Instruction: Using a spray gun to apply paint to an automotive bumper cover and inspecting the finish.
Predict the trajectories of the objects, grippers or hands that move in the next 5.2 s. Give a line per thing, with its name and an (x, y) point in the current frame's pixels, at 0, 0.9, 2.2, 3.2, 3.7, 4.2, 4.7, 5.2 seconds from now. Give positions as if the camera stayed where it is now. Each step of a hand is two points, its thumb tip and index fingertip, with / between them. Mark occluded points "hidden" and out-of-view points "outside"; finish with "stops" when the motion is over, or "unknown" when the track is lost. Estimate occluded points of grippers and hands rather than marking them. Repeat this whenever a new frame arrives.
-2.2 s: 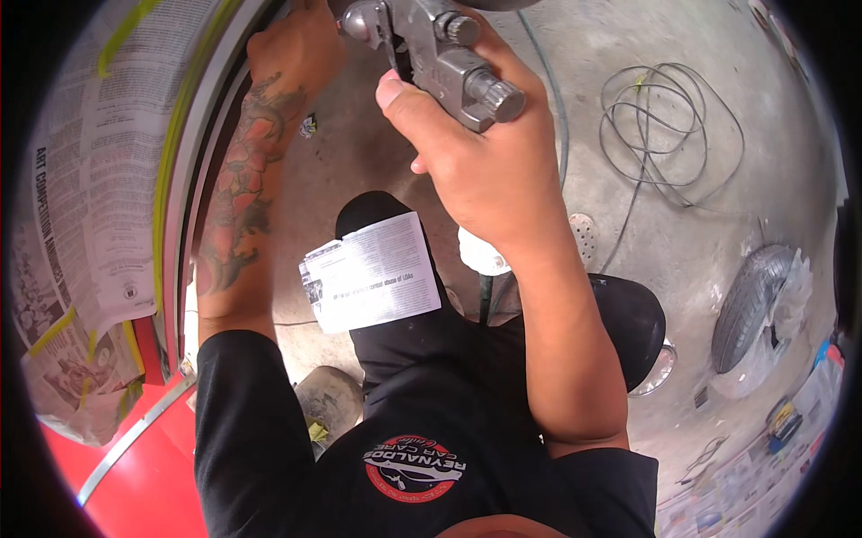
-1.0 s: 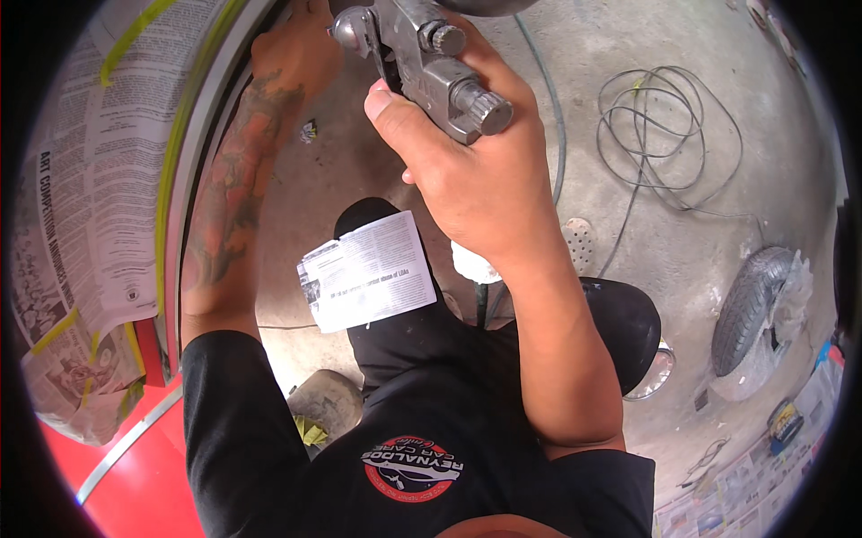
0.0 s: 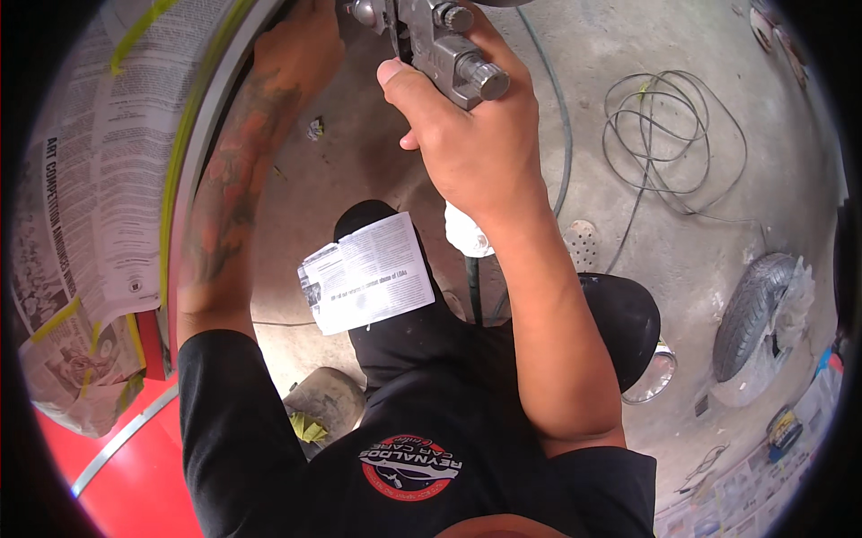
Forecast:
silver paint spray gun with cup: (431, 36) (429, 43) (445, 35) (431, 48) (431, 49) (413, 36) (438, 23) (439, 20)
right hand: (399, 57)/outside (402, 67)/outside (413, 53)/outside (403, 72)/outside (392, 74)/(392, 11) (381, 72)/(397, 14) (383, 82)/(407, 17) (385, 82)/(407, 20)

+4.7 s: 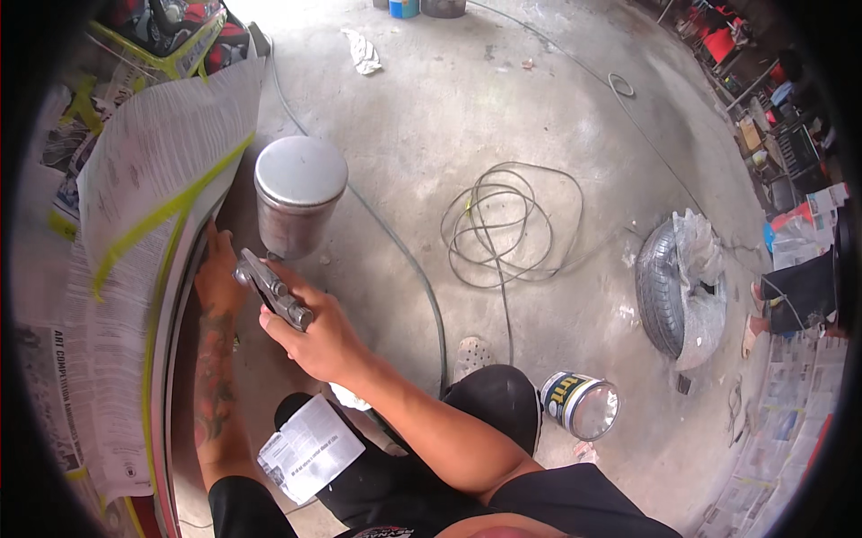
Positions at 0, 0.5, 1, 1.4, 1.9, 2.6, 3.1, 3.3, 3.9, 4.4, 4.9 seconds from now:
silver paint spray gun with cup: (283, 262) (283, 259) (278, 258) (296, 253) (295, 253) (268, 282) (262, 293) (264, 289) (256, 317) (260, 317) (267, 317)
left hand: (237, 257)/(220, 232) (236, 259)/(218, 235) (227, 256)/(215, 242) (235, 264)/(221, 242) (226, 273)/(215, 251) (210, 320)/(201, 312) (212, 312)/(199, 298) (215, 344)/(202, 328) (213, 370)/(184, 339) (204, 355)/(183, 329) (210, 336)/(188, 311)
right hand: (265, 312)/(266, 261) (266, 311)/(267, 263) (273, 304)/(274, 259) (276, 301)/(278, 255) (276, 303)/(278, 253) (261, 335)/(253, 287) (258, 344)/(247, 296) (260, 342)/(249, 292) (258, 343)/(244, 301) (262, 342)/(246, 303) (269, 345)/(252, 304)

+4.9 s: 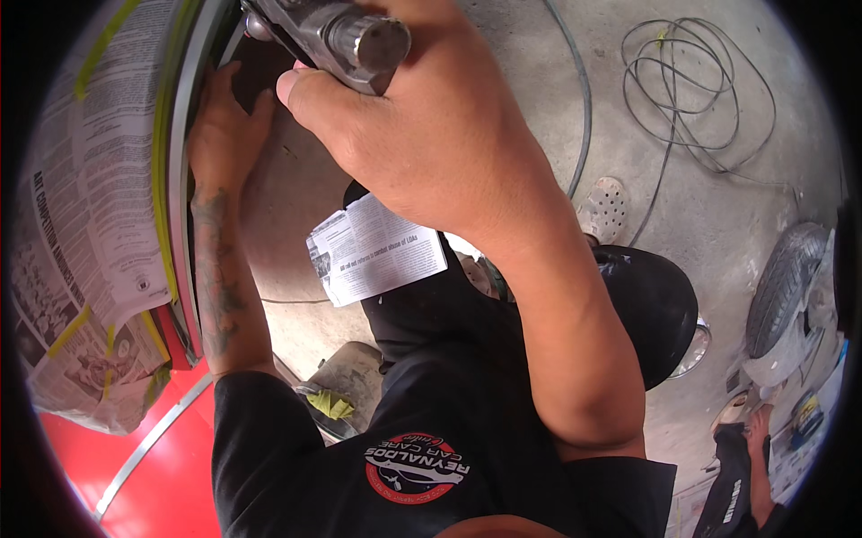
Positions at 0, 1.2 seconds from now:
left hand: (267, 93)/(240, 66) (297, 63)/(278, 33)

